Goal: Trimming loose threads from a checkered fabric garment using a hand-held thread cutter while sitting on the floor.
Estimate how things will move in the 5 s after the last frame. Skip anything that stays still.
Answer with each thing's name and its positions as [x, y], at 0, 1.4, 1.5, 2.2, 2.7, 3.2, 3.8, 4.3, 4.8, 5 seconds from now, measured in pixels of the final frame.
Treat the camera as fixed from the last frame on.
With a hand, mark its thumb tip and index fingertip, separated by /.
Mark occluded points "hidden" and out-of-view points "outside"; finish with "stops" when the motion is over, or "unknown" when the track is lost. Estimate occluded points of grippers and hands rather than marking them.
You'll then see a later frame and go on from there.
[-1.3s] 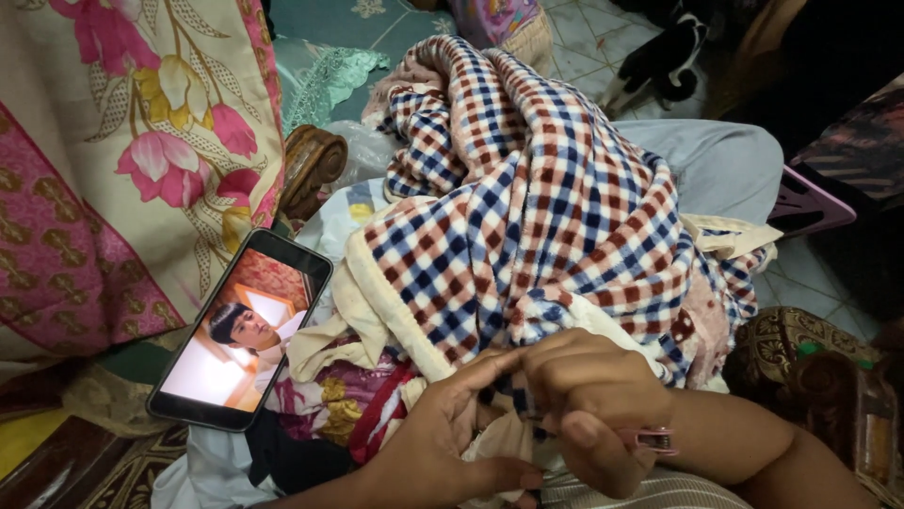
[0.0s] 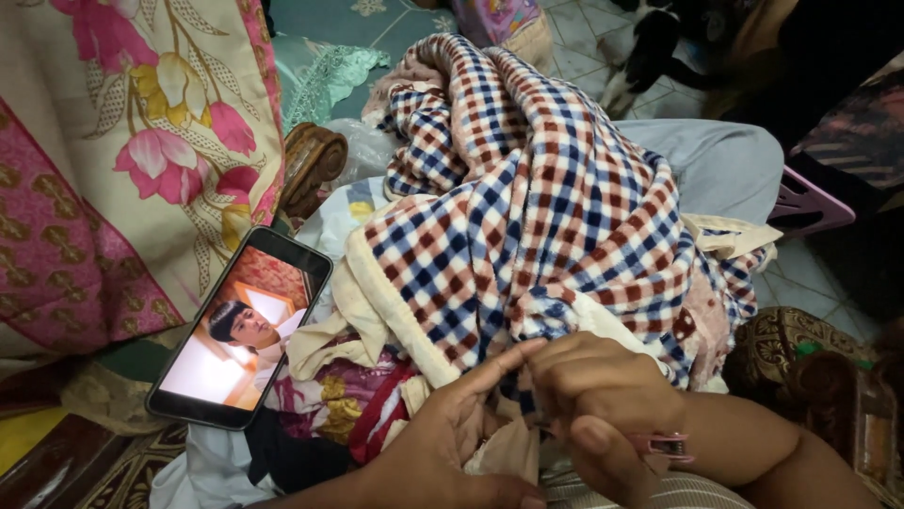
pink thread snips: [657, 445] [645, 447] [643, 447] [629, 346] [691, 457] [687, 265] [722, 444] [671, 426] [652, 436] [664, 433]
left hand: [529, 505]/[550, 350] [523, 506]/[545, 345] [524, 502]/[545, 343] [522, 434]/[523, 408] [497, 430]/[496, 404] [527, 482]/[568, 407] [520, 480]/[544, 387] [528, 480]/[553, 388] stops
right hand: [581, 430]/[594, 457] [567, 435]/[580, 461] [566, 435]/[580, 461] [561, 385]/[609, 381] [624, 505]/[617, 508] [588, 268]/[639, 300] [614, 434]/[628, 450] [587, 402]/[611, 448] [571, 408]/[606, 448] [583, 407]/[600, 450]

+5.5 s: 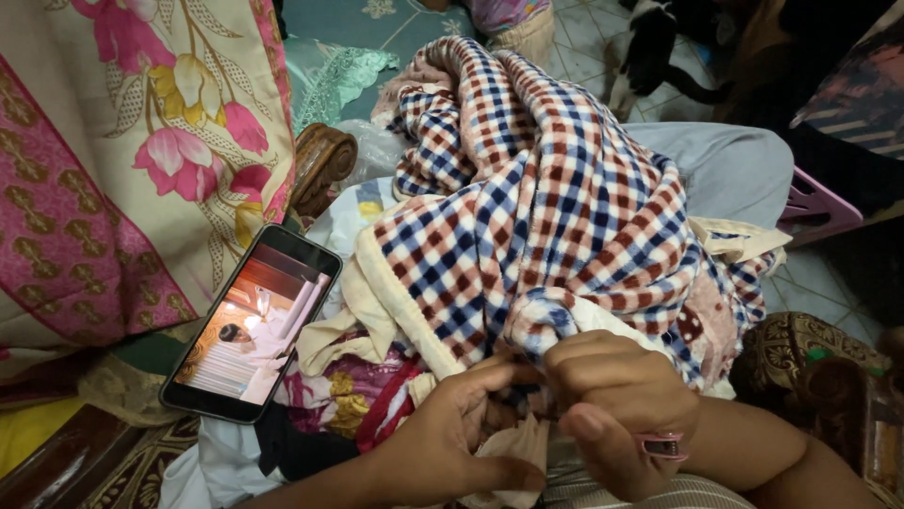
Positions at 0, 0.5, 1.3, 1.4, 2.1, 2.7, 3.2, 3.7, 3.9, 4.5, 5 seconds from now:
pink thread snips: [654, 445] [698, 420] [686, 435] [679, 435] [658, 450] [661, 439] [652, 440] [800, 406] [695, 349] [635, 495] [686, 328]
left hand: [532, 484]/[554, 388] [534, 493]/[560, 378] [534, 494]/[561, 376] [534, 496]/[560, 376] [528, 495]/[557, 371] [527, 499]/[554, 373] [524, 496]/[551, 369] [526, 502]/[550, 384] [538, 494]/[579, 408] [525, 437]/[523, 362] outside/[587, 414]
right hand: [574, 417]/[599, 454] [616, 391]/[623, 442] [608, 410]/[622, 456] [597, 408]/[610, 450] [587, 431]/[613, 460] [581, 415]/[617, 452] [573, 422]/[601, 454] [673, 388]/[708, 441] [601, 381]/[622, 381] [570, 456]/[580, 448] [588, 323]/[628, 328]

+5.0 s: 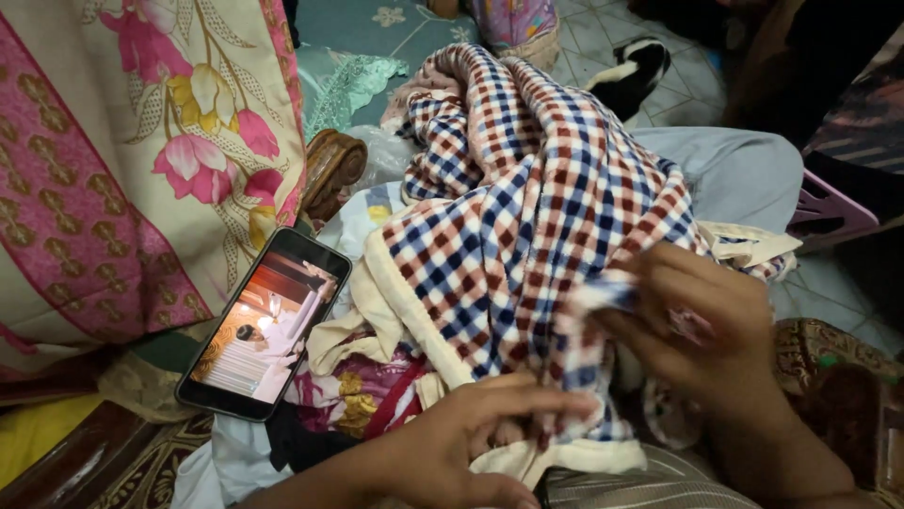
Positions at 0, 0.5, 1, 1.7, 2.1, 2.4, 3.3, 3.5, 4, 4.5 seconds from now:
pink thread snips: [689, 325] [843, 386] [844, 497] [638, 434] [626, 433] [611, 437] [625, 436] [616, 440] [644, 428] [632, 440]
left hand: [538, 506]/[590, 410] [519, 409]/[550, 398] [538, 473]/[569, 388] [533, 457]/[544, 404] [538, 457]/[532, 417] [542, 460]/[528, 417] [537, 474]/[539, 413] [539, 474]/[537, 413] [535, 480]/[555, 397] [536, 484]/[544, 410]
right hand: [592, 321]/[631, 325] [767, 285]/[717, 292] [654, 481]/[713, 494] [563, 423]/[579, 458] [551, 430]/[577, 459] [536, 433]/[578, 462] [547, 438]/[577, 467] [538, 440]/[583, 464] [567, 430]/[599, 454] [550, 444]/[600, 463]

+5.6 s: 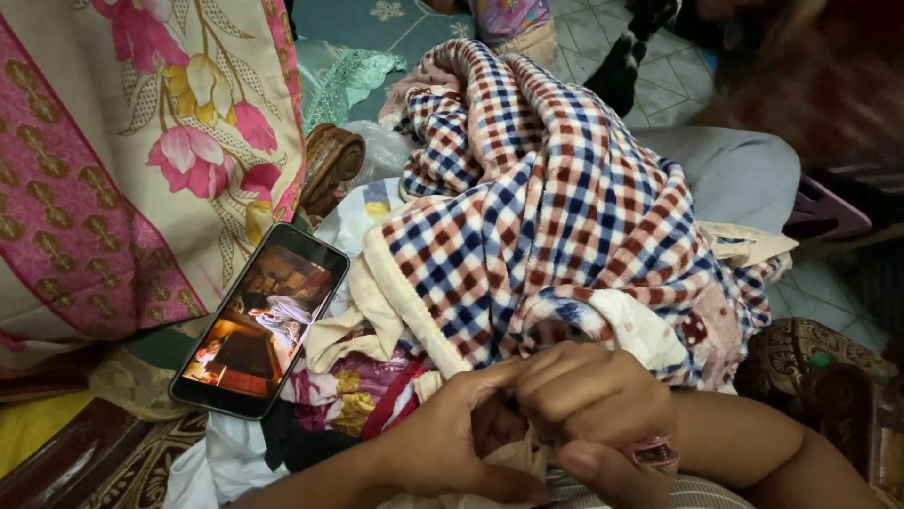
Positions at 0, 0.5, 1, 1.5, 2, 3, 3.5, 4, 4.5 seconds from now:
checkered fleece garment with cream trim: [558, 240] [554, 240] [555, 240] [549, 241] [554, 254] [546, 280] [540, 272] [555, 263] [565, 253]
pink thread snips: [648, 454] [640, 457] [626, 448] [819, 436] [553, 484] [561, 338] [563, 297] [618, 285] [541, 259]
left hand: [532, 493]/[562, 395] [527, 496]/[562, 388] [526, 502]/[559, 397] [514, 468]/[564, 381] [534, 471]/[542, 383] unknown
right hand: [568, 459]/[606, 472] [559, 458]/[597, 473] [547, 452]/[596, 471] [649, 442]/[691, 447] [493, 445]/[508, 438] [633, 393]/[623, 386] [524, 338]/[517, 301] [613, 293]/[587, 303] [545, 259]/[531, 251]

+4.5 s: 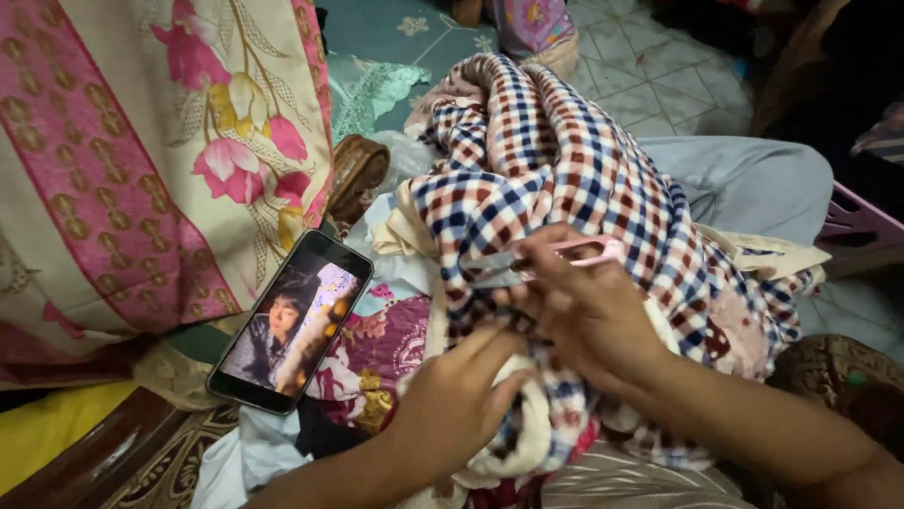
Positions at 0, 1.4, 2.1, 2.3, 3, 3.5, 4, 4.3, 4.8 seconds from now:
checkered fleece garment with cream trim: [569, 254] [569, 244] [567, 236] [570, 237] stops
pink thread snips: [545, 260] [536, 290] [575, 301] [585, 301] [630, 351] [628, 367] [623, 370] [620, 371] [635, 371]
left hand: [514, 379]/[520, 353] [498, 393]/[484, 370] [520, 364]/[535, 345] [519, 385]/[535, 370] [517, 416]/[536, 405] [536, 418]/[531, 408] [534, 420]/[536, 406] [533, 415]/[535, 404] [528, 410]/[525, 410]
right hand: [549, 261]/[536, 252] [495, 276]/[527, 304] [577, 320]/[551, 288] [609, 308]/[565, 291] [645, 402]/[605, 352] [611, 423]/[599, 380] [607, 420]/[594, 380] [601, 419]/[592, 380] [615, 422]/[605, 385]

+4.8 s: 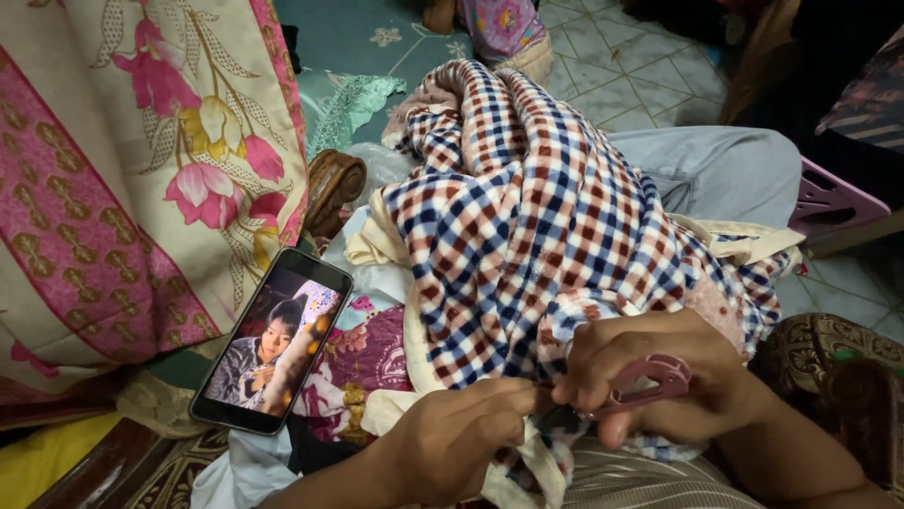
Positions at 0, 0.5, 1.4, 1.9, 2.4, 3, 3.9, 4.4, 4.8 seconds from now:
pink thread snips: [626, 392] [615, 402] [613, 398] [624, 409] [615, 415] [628, 413] [619, 399] [627, 410] [614, 417]
right hand: [607, 447]/[596, 407] [600, 456]/[585, 415] [591, 454]/[577, 410] [605, 463]/[596, 423] [588, 469]/[579, 431] [605, 473]/[594, 427] [587, 455]/[582, 419] [603, 467]/[592, 430] [592, 471]/[580, 434]

